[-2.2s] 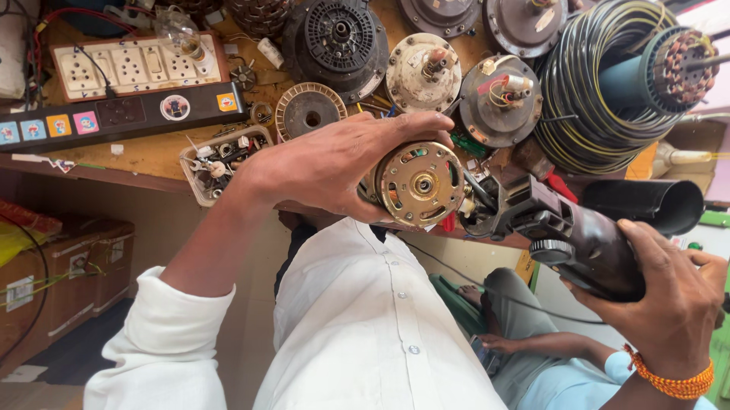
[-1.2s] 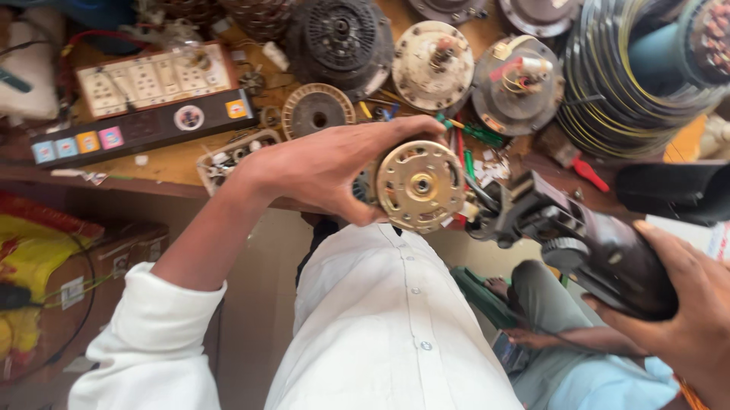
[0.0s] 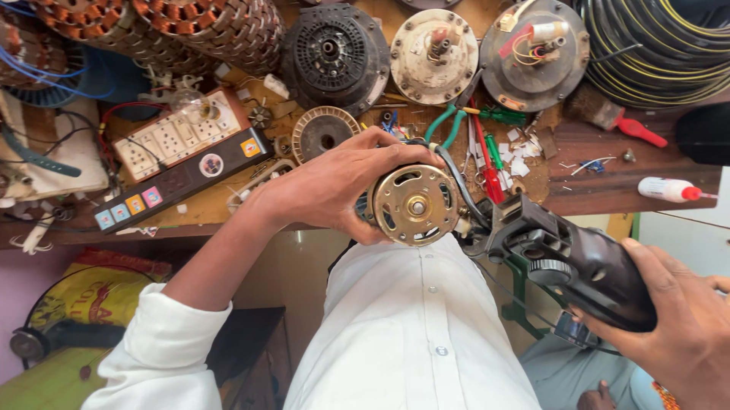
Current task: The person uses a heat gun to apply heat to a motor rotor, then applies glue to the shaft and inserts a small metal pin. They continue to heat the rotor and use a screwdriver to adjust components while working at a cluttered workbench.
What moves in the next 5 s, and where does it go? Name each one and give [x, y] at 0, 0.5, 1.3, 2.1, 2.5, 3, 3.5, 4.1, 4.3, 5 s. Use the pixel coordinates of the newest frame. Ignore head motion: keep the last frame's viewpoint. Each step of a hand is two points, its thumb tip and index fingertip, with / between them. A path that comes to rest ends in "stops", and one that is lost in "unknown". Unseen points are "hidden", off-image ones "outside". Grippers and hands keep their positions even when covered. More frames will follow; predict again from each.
brass-coloured fan motor: [414, 204] [415, 198] [401, 191] [407, 183] [413, 185] [413, 185] [413, 185] [418, 179] [420, 184] [404, 193]
black fan stand housing with pink controls: [582, 269] [591, 275] [555, 269] [574, 266] [571, 270] [562, 268] [570, 271] [573, 244] [595, 243] [565, 119]
left hand: [386, 240]/[434, 160] [385, 233]/[442, 151] [376, 225]/[424, 155] [370, 195]/[401, 134] [459, 159]/[485, 177] [457, 178]/[463, 185] [482, 143]/[507, 151] [393, 216]/[412, 120] [406, 218]/[405, 125] [394, 230]/[364, 150]
right hand: [582, 309]/[633, 243] [595, 321]/[647, 249] [570, 308]/[609, 260] [568, 286]/[610, 259] [577, 295]/[609, 262] [559, 303]/[606, 265] [563, 303]/[609, 264] [563, 282]/[605, 250] [582, 278]/[621, 240] [589, 150]/[578, 94]

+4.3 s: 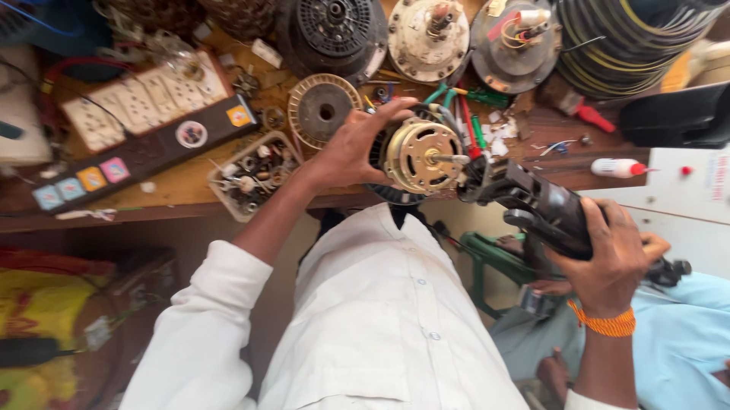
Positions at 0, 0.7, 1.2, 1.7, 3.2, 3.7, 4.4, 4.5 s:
brass-coloured fan motor: [422, 156] [399, 167] [398, 186] [436, 171] [443, 160] [443, 147] stops
black fan stand housing with pink controls: [555, 214] [524, 100] [489, 94] [550, 62] [555, 75] [618, 38] stops
left hand: [403, 191]/[412, 95] [384, 205]/[362, 120] [401, 222]/[365, 140] [470, 203]/[435, 131] [456, 178]/[397, 133] [455, 176]/[396, 114] [454, 175]/[407, 126] [454, 173]/[411, 130]
right hand: [549, 243]/[587, 206] [562, 130]/[567, 77] [543, 120]/[547, 72] [582, 100]/[592, 61] [505, 161]/[486, 146] [504, 176]/[453, 120] [475, 180]/[431, 126] [476, 180]/[433, 123]

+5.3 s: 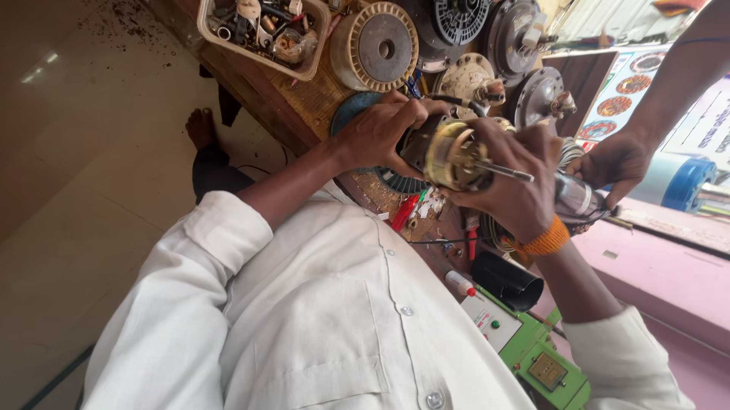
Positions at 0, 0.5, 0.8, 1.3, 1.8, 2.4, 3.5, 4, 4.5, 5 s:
brass-coloured fan motor: [447, 154] [452, 138] [451, 143] [451, 144] [448, 135] [445, 141] [493, 150] [477, 153] [475, 154] [490, 152]
left hand: [422, 178]/[425, 120] [426, 169]/[413, 121] [425, 171]/[416, 120] [428, 174]/[418, 122] [424, 166]/[425, 105] [429, 164]/[446, 95] [457, 188]/[489, 94] [476, 191]/[497, 130] [464, 194]/[492, 142] [458, 185]/[484, 89]
right hand: [443, 197]/[470, 119] [451, 188]/[487, 103] [447, 190]/[483, 107] [448, 194]/[490, 109] [453, 193]/[445, 186] [483, 150]/[493, 123] [503, 121]/[508, 114] [493, 148]/[504, 123] [579, 246]/[589, 181] [587, 241]/[591, 193]

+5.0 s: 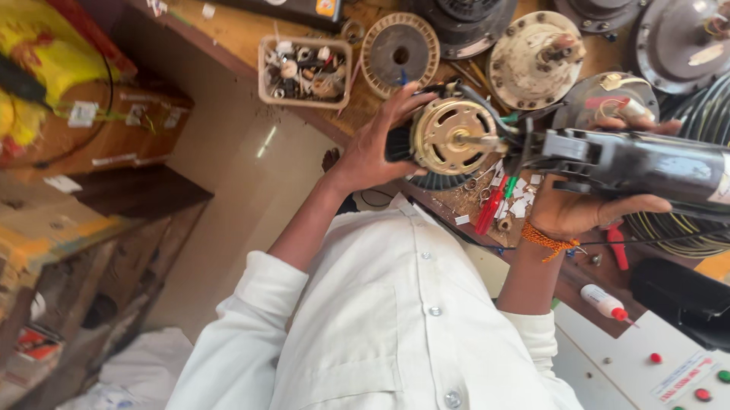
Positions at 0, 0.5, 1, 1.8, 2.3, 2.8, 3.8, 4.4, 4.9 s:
brass-coloured fan motor: [452, 137] [451, 131] [453, 133] [441, 134] [448, 140] [423, 146] [412, 145] stops
black fan stand housing with pink controls: [656, 167] [655, 172] [665, 165] [647, 174] [655, 156] [630, 174] [544, 200] hidden hidden
left hand: [433, 179]/[412, 80] [438, 178]/[411, 75] [435, 172]/[433, 90] [443, 150]/[442, 91] [444, 154]/[415, 84] [422, 160]/[385, 85] [415, 142]/[392, 122] stops
right hand: [666, 210]/[660, 141] [655, 213]/[650, 144] [664, 206]/[665, 137] [635, 215]/[630, 136] [657, 183]/[645, 108] [531, 212]/[505, 202] [462, 141]/[466, 124] [470, 137]/[466, 132] [461, 147]/[472, 128]

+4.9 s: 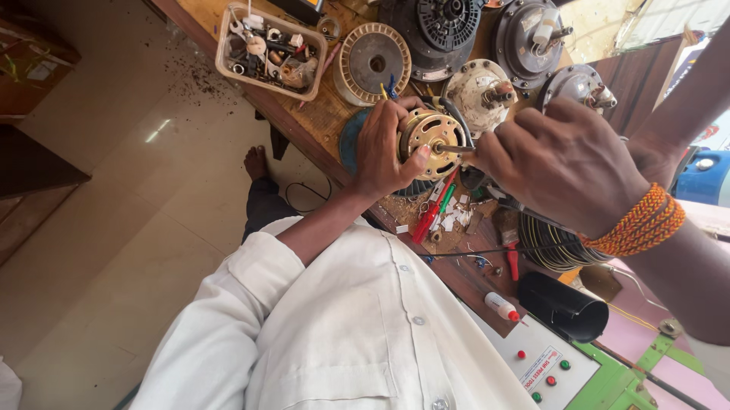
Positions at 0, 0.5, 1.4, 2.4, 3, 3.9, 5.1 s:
brass-coloured fan motor: [431, 145] [432, 142] [433, 145] [435, 143] [437, 143] [433, 147] [479, 154]
left hand: [426, 144]/[406, 124] [426, 145]/[405, 122] [430, 151]/[406, 129] [434, 149]/[410, 123] [434, 150]/[410, 123] [427, 151]/[405, 126] [470, 151]/[470, 91]
right hand: [490, 159]/[504, 144] [491, 162]/[500, 139] [501, 162]/[492, 147] [497, 159]/[499, 137] [504, 165]/[502, 142] [478, 162]/[513, 159] [438, 201]/[515, 113]

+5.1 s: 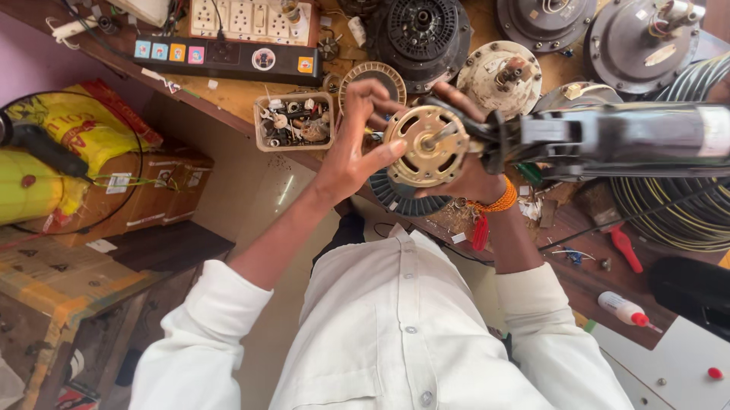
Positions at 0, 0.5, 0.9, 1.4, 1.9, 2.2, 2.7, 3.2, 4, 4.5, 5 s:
brass-coloured fan motor: [425, 145] [459, 121] [485, 97] [534, 172] [434, 185] [420, 176] [365, 183] [376, 152] [379, 158] [380, 159] [372, 163]
black fan stand housing with pink controls: [644, 140] [627, 84] [668, 76] [635, 135] [603, 192] [620, 165] [618, 143] [576, 134] [590, 137] [575, 147] [587, 172]
thin metal pin: hidden hidden hidden hidden hidden [477, 207] [435, 219] [431, 190] hidden hidden hidden
left hand: [401, 147]/[385, 96] [439, 65]/[460, 49] [449, 197]/outside [517, 280]/[476, 81] [426, 213]/[399, 113] [383, 160]/[422, 159] [303, 161]/[346, 146] [326, 129]/[363, 127] [357, 142]/[375, 145] [363, 153]/[357, 150] [354, 151]/[342, 127]
right hand: [416, 200]/[451, 93] [458, 175]/[486, 84] [526, 149]/[483, 79] [564, 206]/[502, 124] [530, 215]/[443, 175] [471, 233]/[439, 197] [412, 239]/[421, 172] [415, 201]/[416, 155] [638, 181]/[604, 117] [610, 163]/[566, 120] [621, 198]/[622, 141]

